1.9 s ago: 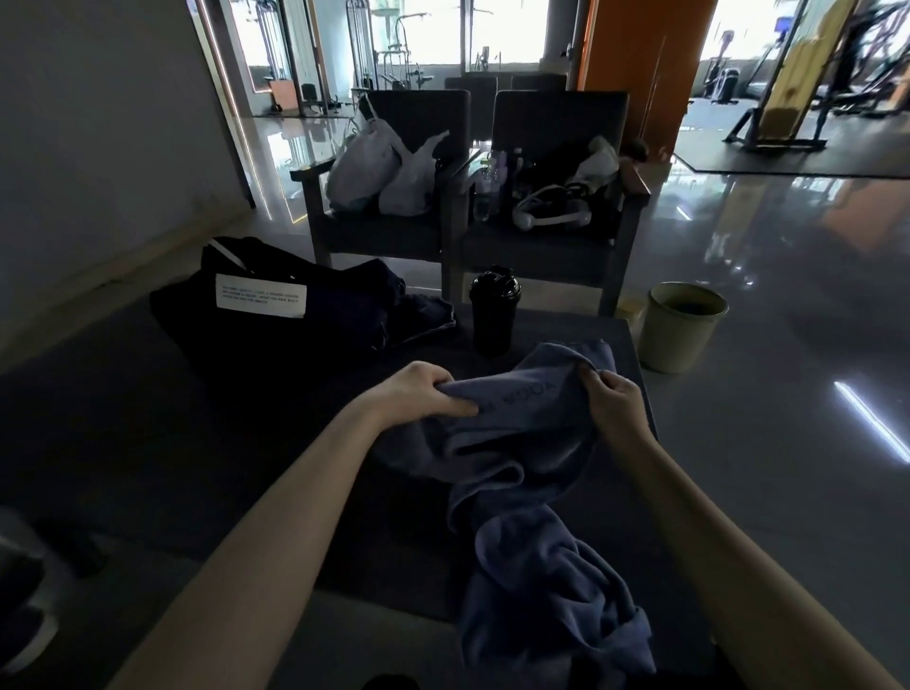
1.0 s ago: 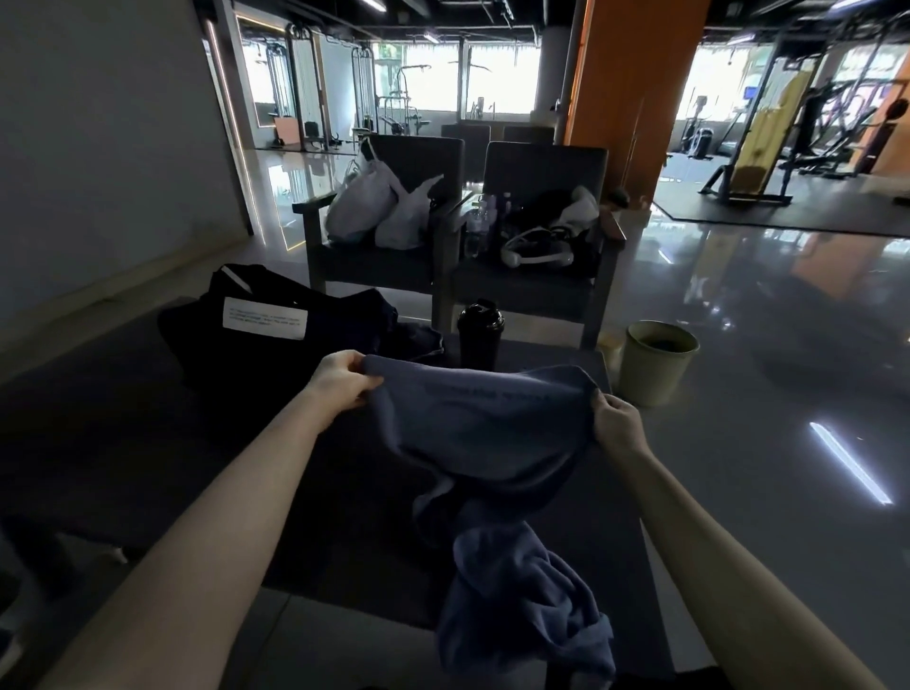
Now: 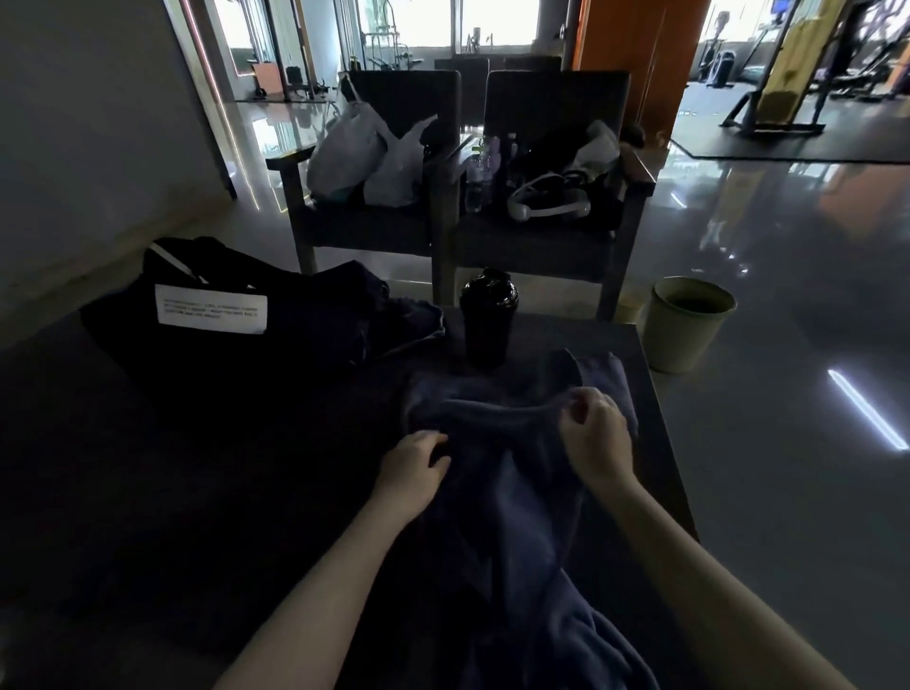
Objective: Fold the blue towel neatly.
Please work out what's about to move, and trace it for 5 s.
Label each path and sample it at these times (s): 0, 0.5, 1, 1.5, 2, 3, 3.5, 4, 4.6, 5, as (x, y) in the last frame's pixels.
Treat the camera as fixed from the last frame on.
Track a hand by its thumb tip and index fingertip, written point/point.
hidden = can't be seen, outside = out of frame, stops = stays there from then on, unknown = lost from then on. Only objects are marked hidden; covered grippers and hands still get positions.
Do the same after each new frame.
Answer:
blue towel with lettering: (509, 519) (501, 532) (506, 561) (514, 587) (525, 689) outside outside outside outside outside
left hand: (447, 454)/(442, 430) (431, 569)/(429, 552) (456, 642)/(449, 644) (437, 679)/(426, 675) outside outside outside outside outside outside
right hand: (570, 409)/(567, 395) (512, 628)/(544, 633) (611, 626)/(600, 613) outside/(643, 675) outside outside outside outside outside outside

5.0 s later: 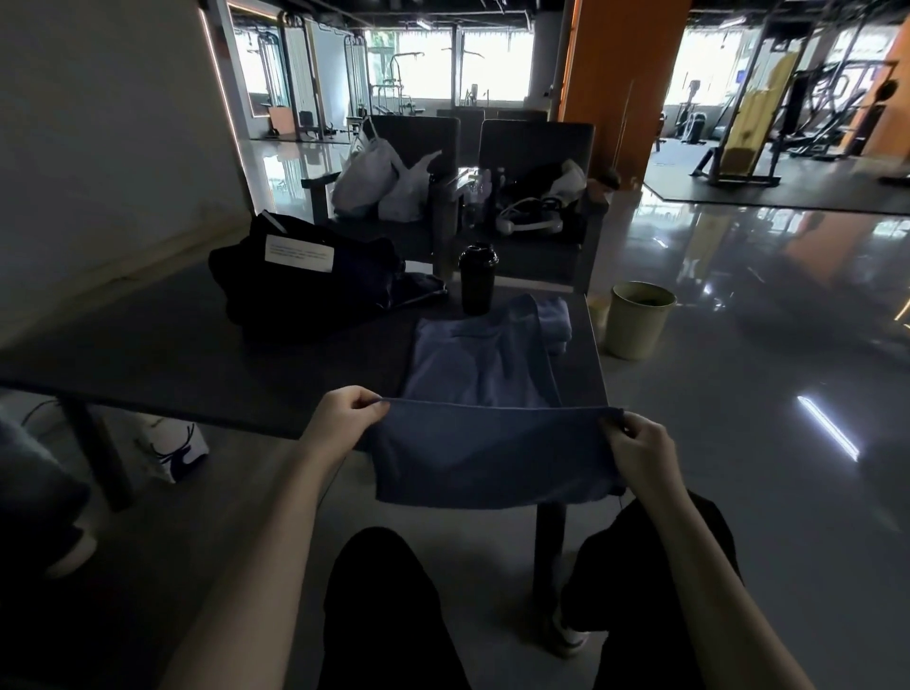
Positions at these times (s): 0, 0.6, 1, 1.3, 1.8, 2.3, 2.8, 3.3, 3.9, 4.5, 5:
blue towel with lettering: (488, 415) (485, 404) (485, 410) (486, 413) (480, 408) (479, 411) (477, 396) (472, 385) (474, 401) (474, 415) (474, 419)
left hand: (386, 403)/(386, 408) (384, 367)/(387, 362) (399, 358)/(401, 355) (409, 360)/(405, 358) (437, 385)/(422, 367) (436, 340)/(425, 333) (430, 320)/(413, 316) (420, 308)/(423, 309) (396, 322)/(401, 324) (392, 383)/(397, 387) (422, 430)/(415, 415)
right hand: (608, 419)/(598, 439) (561, 352)/(557, 373) (544, 344)/(541, 358) (546, 359)/(550, 366) (529, 395)/(536, 378) (530, 328)/(534, 321) (525, 302)/(535, 303) (542, 299)/(533, 298) (545, 327)/(549, 341) (556, 391)/(553, 399) (538, 434)/(535, 429)

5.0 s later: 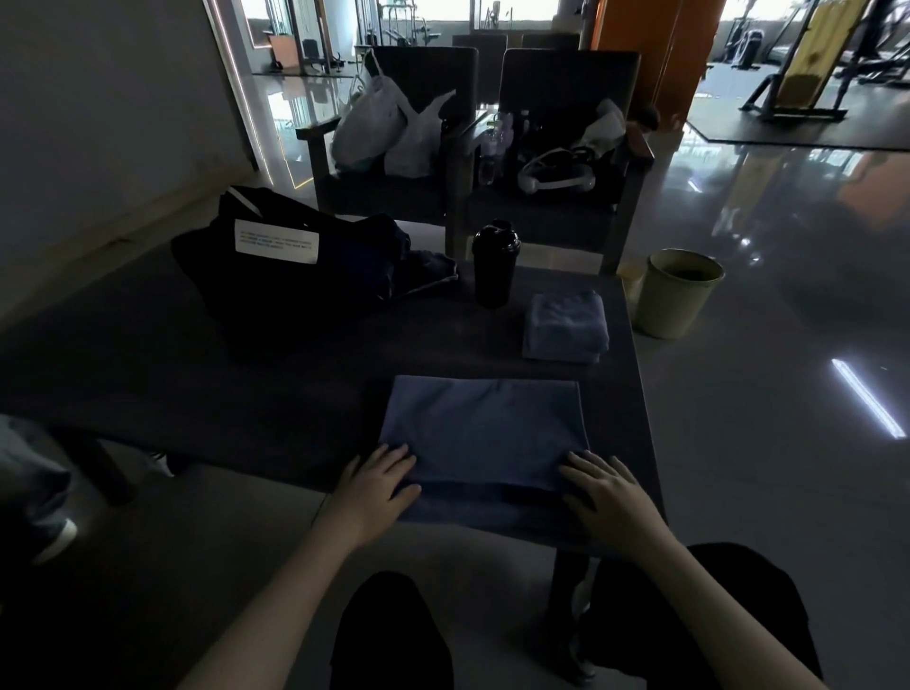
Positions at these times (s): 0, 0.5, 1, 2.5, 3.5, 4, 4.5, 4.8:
blue towel with lettering: (486, 452) (496, 458) (496, 458) (489, 444) (496, 432) (492, 433) (489, 436) (496, 440)
left hand: (421, 479)/(414, 451) (463, 407)/(452, 376) (455, 409)/(441, 378) (397, 447)/(394, 452) (417, 394)/(410, 390) (406, 416)/(399, 391) (455, 431)/(435, 400) (460, 443)/(430, 415)
right hand: (565, 492)/(560, 472) (527, 423)/(538, 388) (541, 435)/(555, 402) (589, 456)/(591, 474) (590, 420)/(587, 440) (577, 416)/(598, 409) (512, 442)/(522, 408) (513, 471)/(517, 439)

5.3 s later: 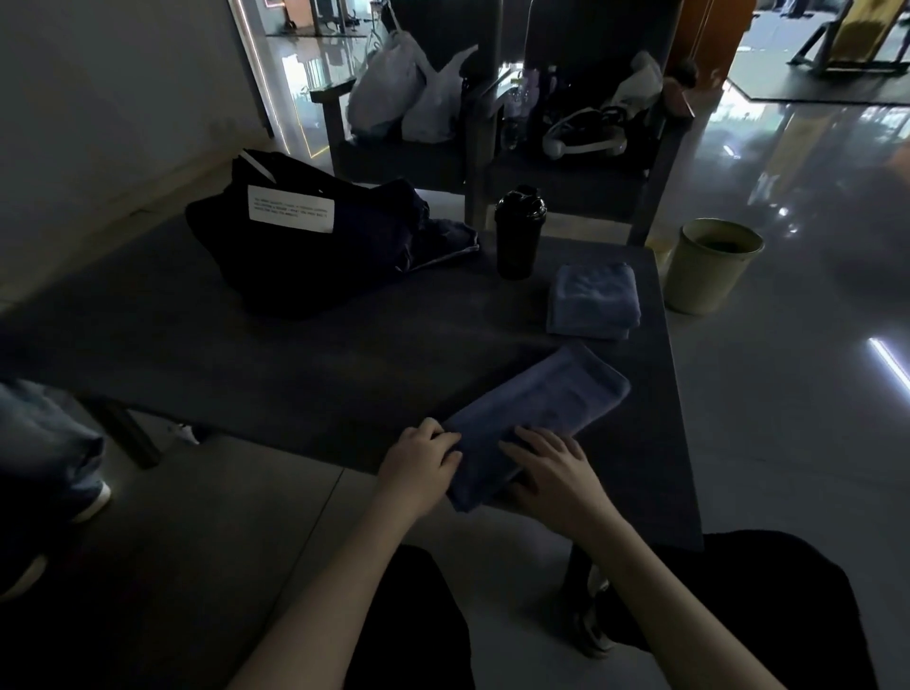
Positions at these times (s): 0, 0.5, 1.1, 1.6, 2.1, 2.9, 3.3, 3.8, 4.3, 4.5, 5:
blue towel with lettering: (529, 415) (526, 411) (551, 395) (551, 398) (557, 399) (553, 397) (566, 372) (603, 270) (600, 291) (598, 291) (597, 298)
left hand: (458, 446)/(456, 426) (431, 418)/(442, 436) (524, 408)/(521, 401) (525, 391)/(511, 404) (534, 398)/(547, 363) (545, 394)/(527, 362) (549, 379)/(545, 333) (588, 277)/(578, 239) (592, 277)/(579, 263) (590, 277)/(577, 264) (577, 286)/(566, 273)
right hand: (513, 481)/(504, 449) (501, 470)/(496, 468) (585, 377)/(579, 398) (577, 388)/(574, 383) (573, 387)/(600, 364) (566, 394)/(572, 372) (576, 397)/(582, 357) (619, 278)/(624, 246) (610, 286)/(615, 265) (607, 285)/(617, 259) (606, 285)/(608, 292)

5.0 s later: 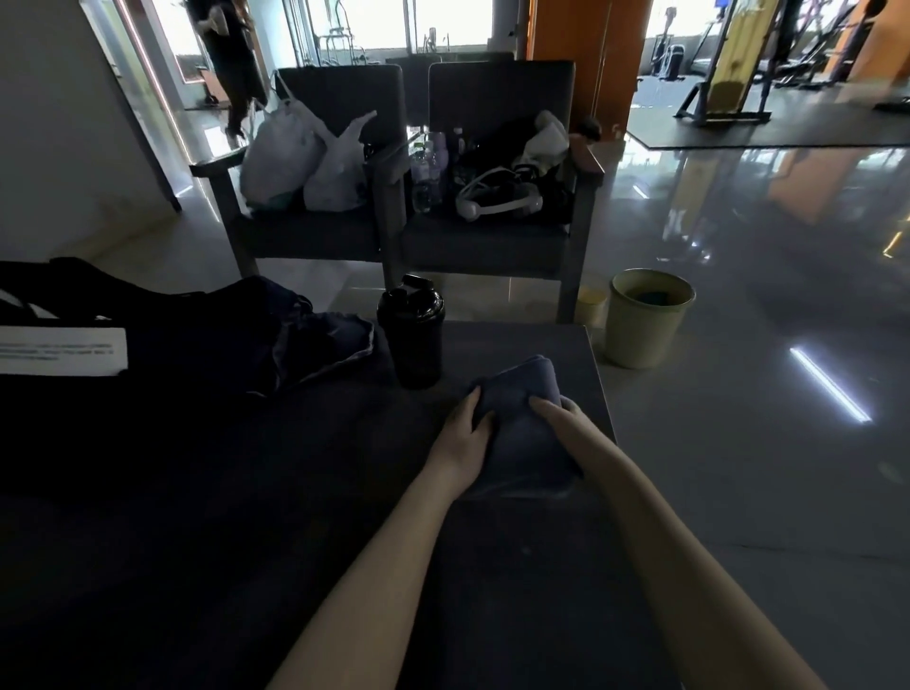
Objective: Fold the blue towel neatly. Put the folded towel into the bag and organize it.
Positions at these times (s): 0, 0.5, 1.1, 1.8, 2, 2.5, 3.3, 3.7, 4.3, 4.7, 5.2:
blue towel with lettering: (520, 420) (494, 491) (454, 613) (412, 498) (414, 506) (407, 521) (80, 240) (12, 255) (108, 276) (62, 289) (39, 241)
blue towel: (526, 477) (499, 637) hidden (380, 488) (394, 468) (401, 383) hidden outside (69, 138) (57, 181) outside
navy duffel bag with white labels: (135, 367) (135, 367) (135, 367) (135, 367) (135, 367) (135, 367) (135, 367) (135, 367) (150, 350) (153, 361) (134, 333)
left hand: (491, 409)/(478, 385) (463, 473)/(459, 438) (351, 653)/(330, 574) (311, 588)/(308, 541) (315, 596)/(314, 558) (283, 561)/(286, 544) outside outside (120, 275)/(135, 276) (148, 258)/(150, 267) (112, 207)/(107, 216)
right hand: (529, 404)/(535, 405) (501, 474)/(520, 480) (456, 599)/(505, 518) (416, 466)/(459, 426) (427, 476)/(470, 439) (429, 483)/(485, 428) (77, 158)/(243, 148) (12, 217)/(143, 196) (107, 260)/(195, 240) (63, 273)/(147, 262) (71, 231)/(82, 216)

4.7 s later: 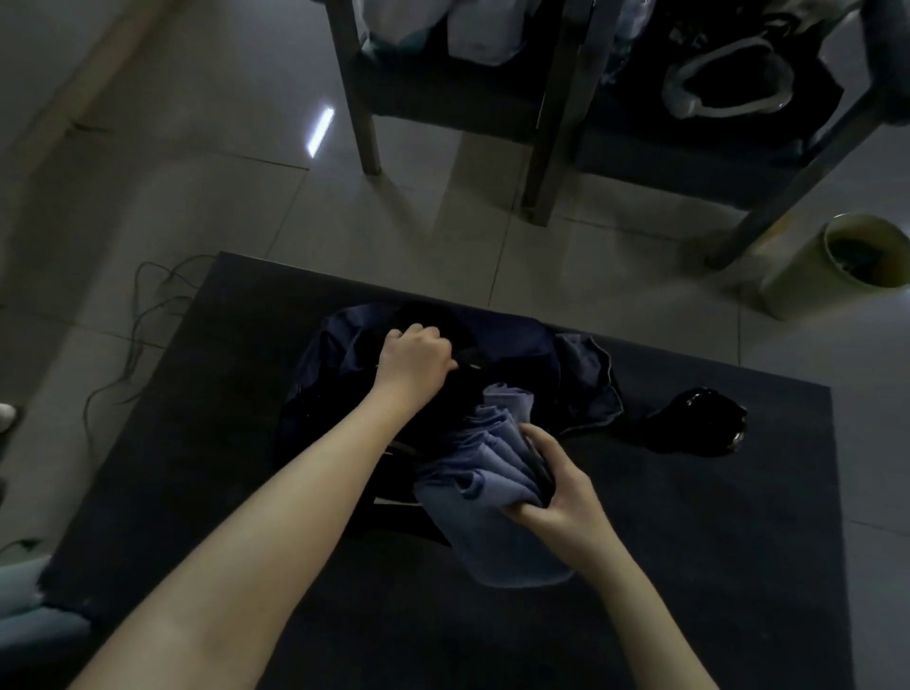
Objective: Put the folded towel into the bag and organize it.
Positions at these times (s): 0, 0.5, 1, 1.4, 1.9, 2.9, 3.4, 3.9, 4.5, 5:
blue towel with lettering: (483, 498) (438, 431) (431, 383) (484, 389) (479, 385) (473, 381) (480, 409) hidden hidden hidden
blue towel: (512, 444) (443, 388) (443, 357) (508, 364) (495, 356) hidden hidden hidden hidden hidden
black shaker bottle: (697, 423) (697, 423) (697, 423) (697, 423) (697, 423) (697, 423) (697, 423) (697, 423) (686, 415) (657, 407)
left hand: (456, 354)/(444, 346) (436, 316)/(424, 319) (433, 320)/(424, 321) (453, 387)/(470, 329) (452, 369)/(479, 332) (449, 380)/(456, 349) (479, 420)/(479, 385) (545, 428)/(548, 390) (554, 441)/(555, 401) (535, 444)/(533, 428)
right hand: (495, 498)/(513, 425) (473, 429)/(445, 370) (453, 399)/(460, 355) (531, 388)/(555, 381) (530, 397)/(525, 392) (542, 402)/(538, 399) (534, 448)/(532, 448) (631, 467)/(633, 447) (675, 431)/(731, 389) (648, 430)/(689, 383)

